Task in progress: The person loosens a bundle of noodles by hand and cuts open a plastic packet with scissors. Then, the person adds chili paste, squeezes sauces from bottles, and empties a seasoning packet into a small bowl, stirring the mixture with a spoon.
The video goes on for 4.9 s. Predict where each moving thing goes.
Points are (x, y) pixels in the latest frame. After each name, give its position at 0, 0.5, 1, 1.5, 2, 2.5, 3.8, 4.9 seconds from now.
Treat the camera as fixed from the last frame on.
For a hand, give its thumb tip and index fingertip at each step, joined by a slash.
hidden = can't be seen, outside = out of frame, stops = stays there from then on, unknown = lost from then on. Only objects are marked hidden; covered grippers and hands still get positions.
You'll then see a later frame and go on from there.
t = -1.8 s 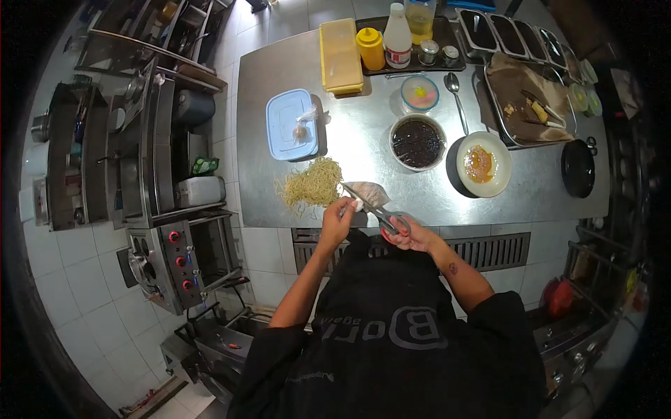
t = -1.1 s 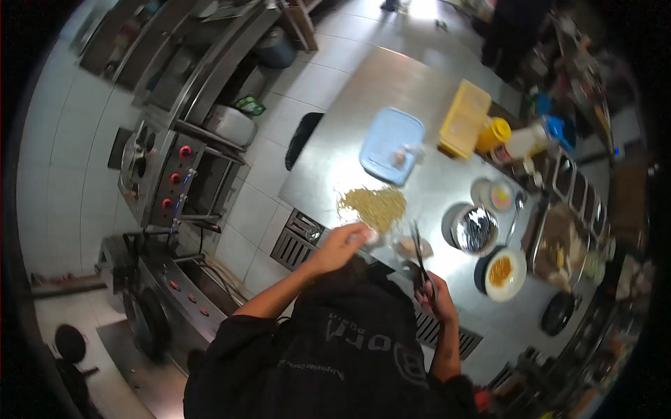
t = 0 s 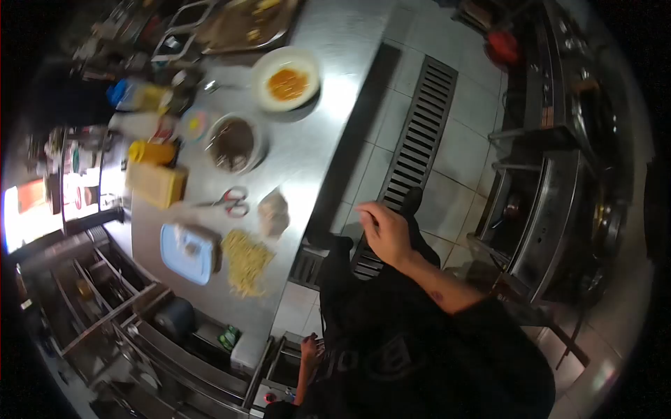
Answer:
left hand: (311, 331)/(314, 334) (360, 204)/(358, 206) (337, 175)/(337, 177) (353, 182)/(350, 183) (382, 208)/(373, 206) (375, 257)/(369, 252) (376, 248)/(375, 245) (354, 313)/(358, 316)
right hand: (363, 213)/(360, 208) (470, 239)/(468, 239) (446, 250)/(442, 255) (432, 228)/(432, 226) (428, 228)/(436, 213) (413, 255)/(424, 241) (423, 244)/(431, 230) (475, 234)/(475, 234)

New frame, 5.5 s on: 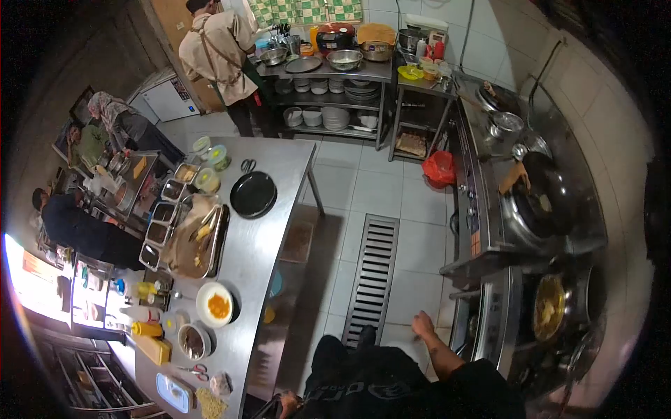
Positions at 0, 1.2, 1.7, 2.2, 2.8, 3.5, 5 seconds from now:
small white bowl: hidden (370, 123) (379, 127) (368, 121) (297, 57) (299, 52) (301, 53)
left hand: (295, 387)/(300, 392) (352, 170)/(358, 175) (359, 161)/(366, 165) (346, 151)/(352, 156) (289, 101)/(292, 109) (286, 49)/(286, 51) (282, 42)/(283, 45)
right hand: (412, 320)/(415, 317) (373, 125)/(376, 126) (380, 123)/(381, 124) (369, 119)/(374, 123) (300, 54)/(302, 57) (300, 52)/(301, 51) (289, 26)/(292, 27)

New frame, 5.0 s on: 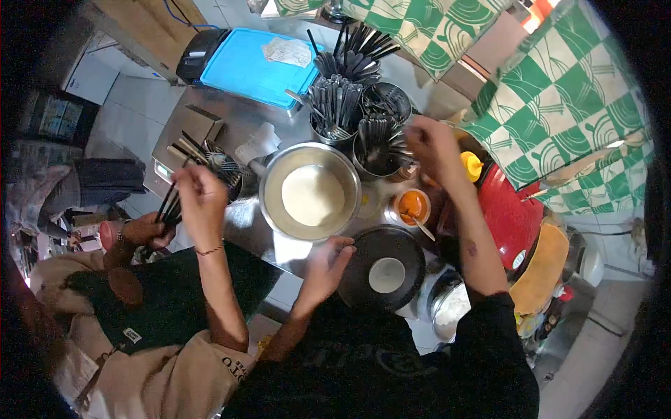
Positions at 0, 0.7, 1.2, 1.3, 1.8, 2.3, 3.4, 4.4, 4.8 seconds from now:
metal spoon: hidden (355, 223) (344, 286) (340, 283) (370, 283) (415, 322) (410, 345) (405, 341) (404, 341)
translucent squeeze bottle: hidden hidden (455, 132) (471, 135) (518, 263) (558, 370) (517, 355) (503, 364) (505, 364)
left hand: (351, 249)/(351, 242) (349, 249)/(354, 241) (351, 305)/(365, 282) (358, 307)/(368, 286) (379, 300)/(381, 287) (407, 316)/(416, 312) (413, 339)/(424, 325) (410, 334)/(422, 321) (409, 334)/(421, 321)
right hand: (405, 135)/(412, 139) (433, 155)/(428, 143) (467, 132)/(469, 122) (481, 138)/(488, 123) (539, 297)/(514, 261) (555, 390)/(589, 326) (520, 387)/(534, 331) (500, 404)/(517, 348) (502, 404)/(518, 348)

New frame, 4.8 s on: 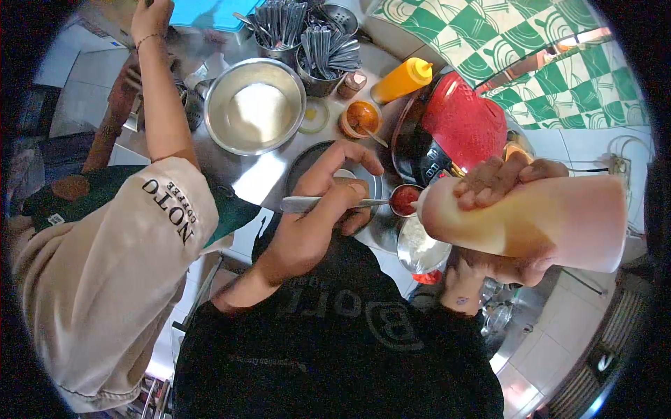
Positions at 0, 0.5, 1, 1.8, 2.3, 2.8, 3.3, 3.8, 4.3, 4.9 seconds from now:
small white bowl: (344, 177) (344, 177) (344, 177) (344, 177) (344, 177) (344, 177) (344, 177) (343, 190) (353, 192) (422, 253)
metal spoon: (356, 203) (361, 200) (359, 199) (298, 188) (293, 197) (303, 200) (334, 224) (357, 208) (360, 210) (422, 268)
translucent squeeze bottle: (521, 218) (527, 215) (512, 182) (436, 59) (389, 50) (386, 60) stops
left hand: (361, 186)/(376, 172) (363, 181)/(378, 168) (360, 180)/(375, 166) (282, 180)/(292, 160) (281, 185)/(287, 169) (296, 192)/(299, 178) (331, 234)/(318, 220) (344, 214)/(329, 172) (357, 209)/(347, 171) (410, 265)/(423, 230)
right hand: (548, 274)/(532, 172) (554, 285)/(541, 166) (563, 188)/(519, 142) (465, 54)/(440, 45) (404, 41)/(392, 26) (396, 101)/(382, 115) (341, 214)/(323, 220) (357, 214)/(356, 221) (360, 217)/(361, 219) (422, 276)/(415, 281)

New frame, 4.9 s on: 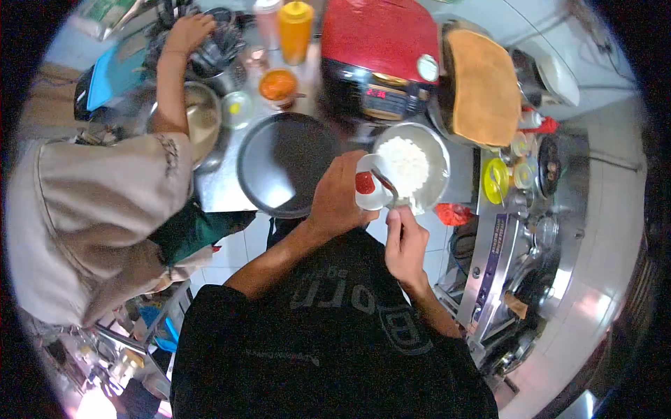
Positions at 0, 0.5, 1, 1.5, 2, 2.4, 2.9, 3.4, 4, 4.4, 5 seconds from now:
small white bowl: (373, 182) (524, 249) (542, 219) (538, 198) (510, 191) (461, 175) (456, 174) stops
metal spoon: (393, 201) (506, 257) (523, 236) (538, 215) (515, 199) (501, 199) (515, 189) (506, 198) stops
red squeeze bottle with label: hidden hidden hidden hidden (529, 122) (529, 122) (529, 122) (533, 116) (536, 123) (561, 135) (576, 150)
left hand: (378, 203)/(367, 156) (492, 254)/(500, 222) (516, 231)/(525, 207) (523, 211)/(527, 189) (506, 201)/(501, 177) (469, 185)/(451, 165) (515, 200)/(512, 208) (507, 211)/(506, 221) (506, 210)/(505, 218) (507, 208)/(507, 216) (502, 212)/(503, 221)
right hand: (395, 212)/(393, 221) (501, 264)/(501, 266) (523, 241)/(518, 246) (538, 221)/(533, 226) (517, 203)/(515, 214) (502, 200)/(498, 206) (518, 199)/(510, 202) (535, 119)/(540, 107) (533, 127)/(543, 117) (558, 136)/(570, 125) (585, 170)/(566, 142)

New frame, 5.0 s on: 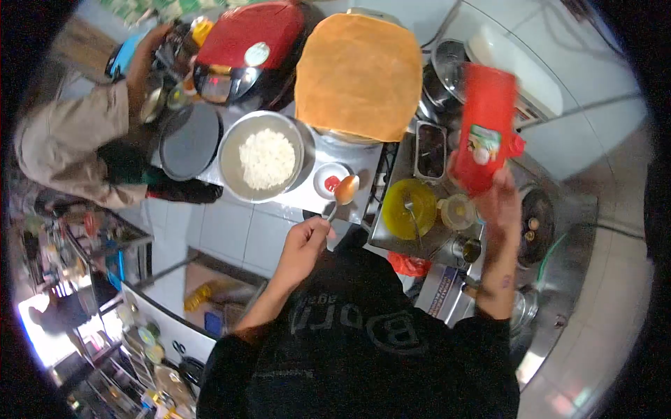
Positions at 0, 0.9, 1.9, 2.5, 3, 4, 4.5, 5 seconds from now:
metal spoon: (334, 209) (312, 204) (310, 202) (311, 201) (309, 200) (312, 203) (312, 206) (313, 197)
red squeeze bottle with label: (485, 130) (339, 172) (328, 164) (320, 157) (334, 159) (332, 161) (345, 163) (381, 167)
left hand: (326, 223)/(332, 238) (307, 215)/(310, 226) (306, 212)/(309, 221) (307, 212)/(309, 222) (305, 213)/(307, 222) (309, 215)/(310, 222) (308, 218)/(311, 229) (310, 215)/(310, 218)
right hand: (503, 166)/(475, 126) (338, 171)/(365, 120) (357, 159)/(345, 132) (334, 148)/(336, 125) (351, 152)/(351, 123) (349, 150)/(348, 127) (365, 151)/(361, 128) (416, 145)/(388, 144)

